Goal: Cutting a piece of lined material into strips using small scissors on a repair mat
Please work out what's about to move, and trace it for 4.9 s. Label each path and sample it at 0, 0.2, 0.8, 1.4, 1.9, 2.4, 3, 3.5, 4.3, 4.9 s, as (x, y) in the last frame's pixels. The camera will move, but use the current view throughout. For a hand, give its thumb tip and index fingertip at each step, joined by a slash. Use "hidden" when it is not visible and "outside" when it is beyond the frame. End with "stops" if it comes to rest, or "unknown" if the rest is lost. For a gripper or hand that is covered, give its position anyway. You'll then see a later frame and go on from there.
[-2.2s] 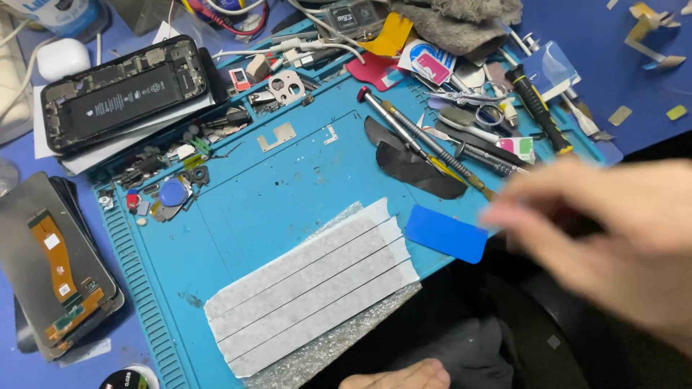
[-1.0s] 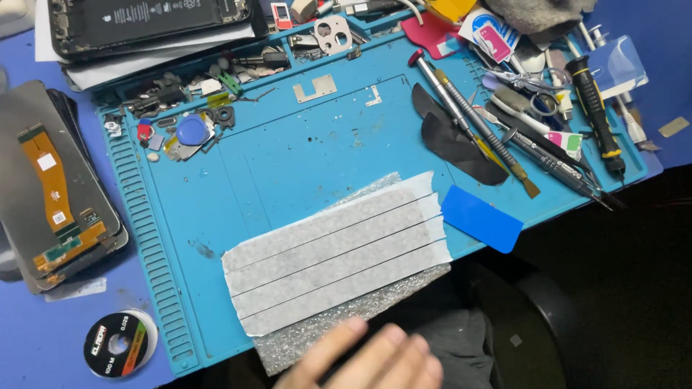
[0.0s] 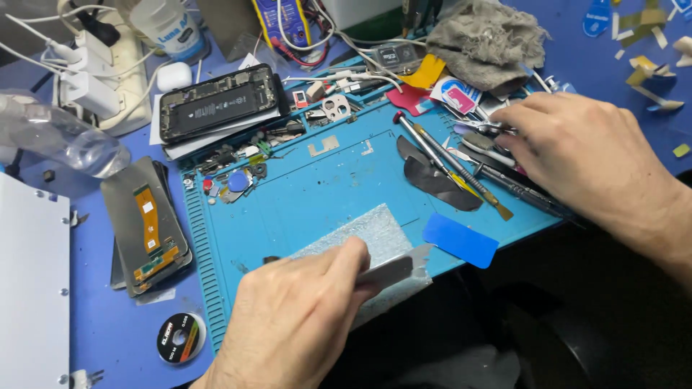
phone panel covered in white tape strips: (351, 276) (328, 270) (332, 287) (335, 294) (336, 294) (327, 295) (336, 296) stops
small metal scissors: (492, 128) (489, 128) (536, 115) (401, 232) (381, 228) (397, 209) (410, 223) (384, 224) stops
left hand: (373, 288)/(348, 278) (323, 281)/(300, 264) (276, 262)/(282, 222) (277, 268)/(283, 241) (281, 268)/(284, 234) (269, 266)/(262, 244) (283, 268)/(286, 240) (284, 271)/(288, 237) (281, 275)/(286, 234) (287, 277)/(290, 231)
right hand: (507, 139)/(500, 115) (508, 148)/(499, 125) (508, 142)/(505, 130) (358, 276)/(369, 241) (344, 266)/(354, 238) (367, 250)/(360, 225) (374, 251)/(375, 233) (356, 257)/(357, 234) stops

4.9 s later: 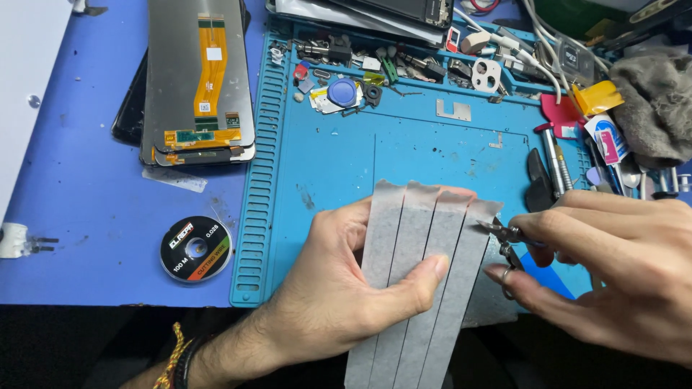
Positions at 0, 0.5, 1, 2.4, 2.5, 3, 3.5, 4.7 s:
small metal scissors: (507, 240) (515, 244) (529, 240) (524, 257) (527, 254) (531, 249) (532, 263) (518, 266)
left hand: (441, 263)/(464, 206) (447, 269)/(472, 218) (451, 275)/(479, 230) (454, 285)/(481, 219) stops
right hand: (491, 269)/(514, 239) (510, 277)/(522, 238) (528, 265)/(524, 233) (531, 291)/(516, 246) (533, 286)/(516, 245) (539, 267)/(521, 239) (538, 308)/(525, 252) (520, 302)/(510, 247)

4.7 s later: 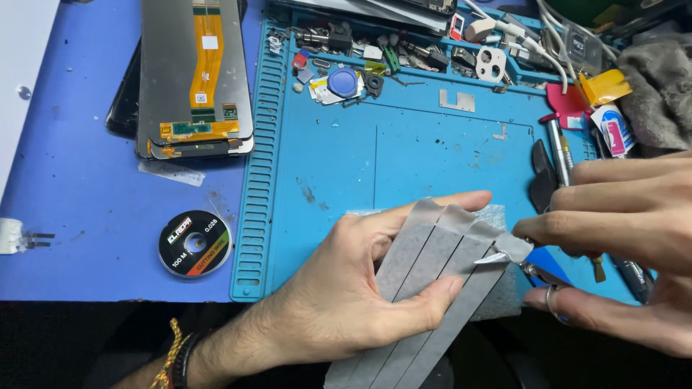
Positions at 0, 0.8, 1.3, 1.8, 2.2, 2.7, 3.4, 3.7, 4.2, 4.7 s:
small metal scissors: (522, 263) (520, 256) (529, 246) (511, 250) (509, 248) (513, 249) (517, 260) (519, 257) (512, 254) (505, 250)
left hand: (458, 287)/(487, 218) (458, 285)/(487, 217) (459, 280)/(486, 208) (455, 281)/(483, 213) (458, 281)/(485, 211) (458, 285)/(485, 222) (461, 292)/(489, 196) stops
right hand: (525, 299)/(514, 243) (530, 298)/(530, 249) (527, 292)/(531, 240) (506, 287)/(516, 237) (506, 288)/(515, 236) (516, 286)/(514, 239) (524, 297)/(513, 247) (525, 293)/(514, 248) (518, 296)/(517, 252) (512, 287)/(498, 248)

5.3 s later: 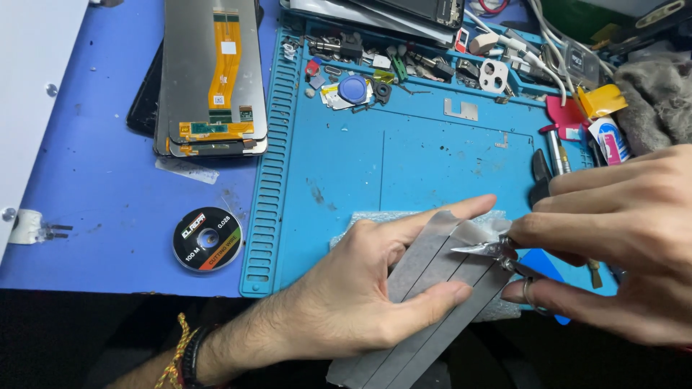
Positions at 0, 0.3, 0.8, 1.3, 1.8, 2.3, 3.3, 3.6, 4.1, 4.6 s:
phone panel covered in white tape strips: (422, 311) (421, 308) (422, 311) (417, 312) (416, 314) (414, 314) (410, 322) (410, 324) (425, 324) (439, 325)
small metal scissors: (502, 254) (505, 251) (497, 260) (498, 252) (501, 260) (503, 253) (497, 263) (500, 256) (551, 250) (551, 277)
left hand: (465, 291)/(493, 205) (466, 289)/(492, 204) (467, 294)/(436, 127) (464, 294)/(439, 132) (465, 299)/(452, 135) (465, 299)/(453, 137) (462, 306)/(454, 141) (464, 306)/(458, 143) (469, 286)/(472, 217) (481, 299)/(492, 257)
right hand: (504, 293)/(508, 253) (506, 283)/(509, 251) (491, 300)/(502, 261) (497, 289)/(502, 258) (499, 306)/(511, 260) (506, 294)/(508, 260) (492, 301)/(503, 262) (501, 289)/(484, 260) (554, 294)/(558, 263) (548, 321)/(556, 273)

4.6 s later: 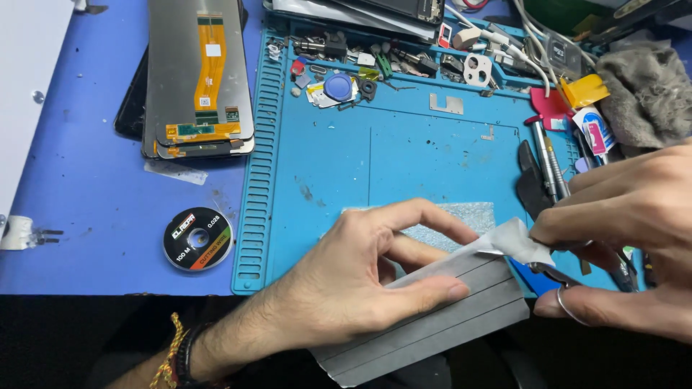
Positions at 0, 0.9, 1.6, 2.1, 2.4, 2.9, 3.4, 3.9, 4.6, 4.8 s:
small metal scissors: (537, 265) (534, 263) (538, 252) (536, 252) (539, 253) (543, 258) (525, 259) (531, 265) (528, 242) (541, 204)
left hand: (463, 286)/(474, 246) (460, 284)/(465, 253) (464, 287)/(461, 259) (464, 294)/(466, 266) (465, 292)/(467, 264) (464, 287)/(464, 259) (462, 290)/(464, 262) stops
right hand: (536, 308)/(542, 262) (526, 299)/(518, 258) (543, 284)/(520, 248) (541, 305)/(528, 239) (550, 302)/(532, 244) (561, 318)/(555, 272) (540, 310)/(569, 270) (538, 306)/(523, 251) (549, 285)/(513, 231) (564, 252)/(536, 199)

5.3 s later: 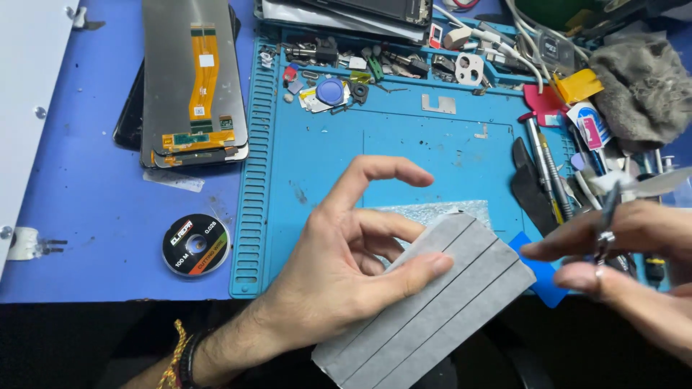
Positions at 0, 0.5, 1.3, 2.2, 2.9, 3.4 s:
phone panel covered in white tape strips: (424, 306) (469, 301) (471, 298) (411, 318) stops
small metal scissors: (604, 236) (573, 241) (566, 229) (517, 251) (496, 254) (503, 252)
left hand: (449, 260)/(428, 188) (480, 241)/(469, 207) (448, 174)/(427, 175) (452, 278)/(468, 252) (451, 280)/(455, 256) (455, 281)/(461, 259)
right hand: (556, 264)/(545, 252) (529, 262)/(529, 257) (528, 255)/(531, 249) (527, 295)/(512, 241) (508, 294)/(509, 259) (515, 294)/(504, 253)

